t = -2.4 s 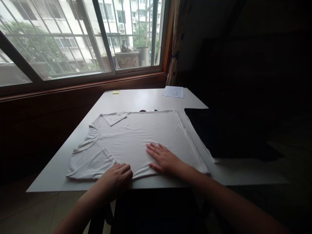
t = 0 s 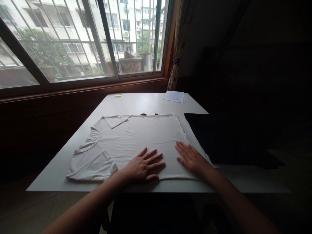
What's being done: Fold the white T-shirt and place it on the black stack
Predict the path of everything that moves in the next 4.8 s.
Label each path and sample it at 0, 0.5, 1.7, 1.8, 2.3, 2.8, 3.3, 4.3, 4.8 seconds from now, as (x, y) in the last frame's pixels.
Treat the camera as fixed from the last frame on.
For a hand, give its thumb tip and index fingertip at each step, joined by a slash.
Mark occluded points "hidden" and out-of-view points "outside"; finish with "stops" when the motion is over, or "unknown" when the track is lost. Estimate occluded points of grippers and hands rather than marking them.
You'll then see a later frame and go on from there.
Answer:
left hand: (158, 179)/(166, 164) (158, 178)/(166, 164) (151, 163)/(153, 147) (160, 167)/(162, 150) (139, 134)/(138, 127) (132, 136)/(133, 129) (113, 138)/(115, 130) (126, 127)/(125, 121) (126, 127)/(125, 121)

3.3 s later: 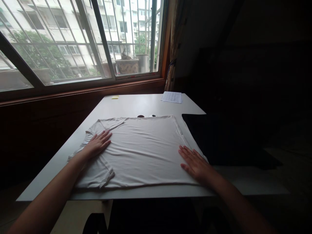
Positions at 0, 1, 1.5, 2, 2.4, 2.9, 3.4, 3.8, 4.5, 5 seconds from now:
left hand: (109, 141)/(111, 133) (123, 129)/(122, 123) (123, 129)/(122, 123) (121, 128)/(119, 121) (131, 121)/(129, 117) (131, 120)/(128, 116) (131, 120)/(129, 116) (131, 120)/(129, 116) (128, 121)/(129, 116) (149, 161)/(153, 147)
right hand: (182, 165)/(179, 150) (136, 139)/(137, 129) (143, 127)/(145, 121) (163, 121)/(166, 117) (163, 121)/(166, 116) (166, 120)/(170, 116) (166, 120)/(170, 115) (167, 120)/(170, 116) (166, 147)/(166, 135) (173, 153)/(172, 140)

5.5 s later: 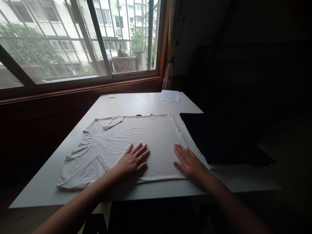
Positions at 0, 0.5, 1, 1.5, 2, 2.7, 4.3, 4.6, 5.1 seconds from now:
left hand: (147, 165)/(151, 151) (155, 177)/(160, 160) (130, 181)/(138, 171) (74, 195)/(82, 185) (71, 184)/(76, 181) (69, 181)/(77, 177) (72, 129)/(77, 131) (94, 129)/(94, 131) (94, 131)/(94, 126)
right hand: (175, 163)/(172, 148) (175, 163)/(173, 148) (180, 164)/(176, 156) (198, 178)/(198, 180) unknown

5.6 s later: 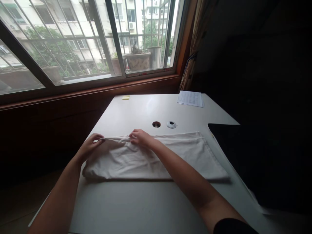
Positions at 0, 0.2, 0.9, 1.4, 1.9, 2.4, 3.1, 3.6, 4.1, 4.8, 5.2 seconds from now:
left hand: (105, 140)/(104, 139) (102, 141)/(103, 140) (105, 138)/(103, 139) (104, 138)/(104, 138) (131, 139)/(131, 136) (133, 135)/(131, 136) (132, 135)/(132, 136) (133, 135)/(132, 136) (134, 136)/(133, 138) (134, 135)/(135, 133) (133, 154)/(135, 150)
right hand: (131, 141)/(129, 138) (131, 140)/(131, 140) (129, 136)/(128, 131) (141, 139)/(138, 131) unknown

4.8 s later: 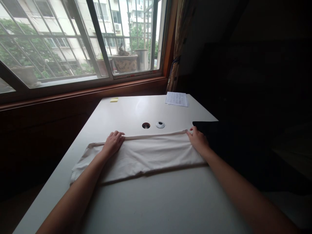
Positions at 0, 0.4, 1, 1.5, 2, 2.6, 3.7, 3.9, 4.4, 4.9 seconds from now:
white T-shirt: (141, 155) (141, 155) (141, 158) (138, 173) (139, 173) (139, 174) (140, 171) stops
left hand: (124, 138)/(125, 136) (123, 157)/(125, 154) (78, 180)/(93, 171) (71, 182)/(83, 170) (124, 153)/(127, 148) (123, 147)/(126, 146) (130, 147)/(133, 143) (140, 154)/(145, 147) (148, 159)/(149, 146) (126, 149)/(127, 139)
right hand: (187, 132)/(190, 131) (185, 162)/(183, 159) (207, 166)/(202, 166) (205, 164)/(203, 165) (192, 147)/(190, 149) (191, 142)/(188, 143) (181, 144)/(176, 140) (170, 152)/(164, 144) (171, 153)/(168, 141) (176, 149)/(175, 138)

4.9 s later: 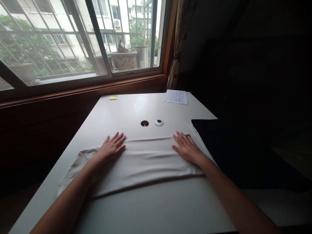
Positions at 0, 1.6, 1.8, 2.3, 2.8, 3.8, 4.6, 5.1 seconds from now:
white T-shirt: (137, 164) (137, 165) (137, 165) (139, 172) (140, 161) (138, 158) stops
left hand: (124, 146)/(126, 137) (80, 193)/(97, 180) (76, 190)/(94, 176) unknown
right hand: (174, 146)/(173, 136) (209, 170)/(201, 168) (210, 167)/(204, 163) (228, 162)/(227, 157) (192, 131)/(190, 125) (187, 171)/(181, 158) (204, 166)/(199, 166) (203, 170)/(195, 166)

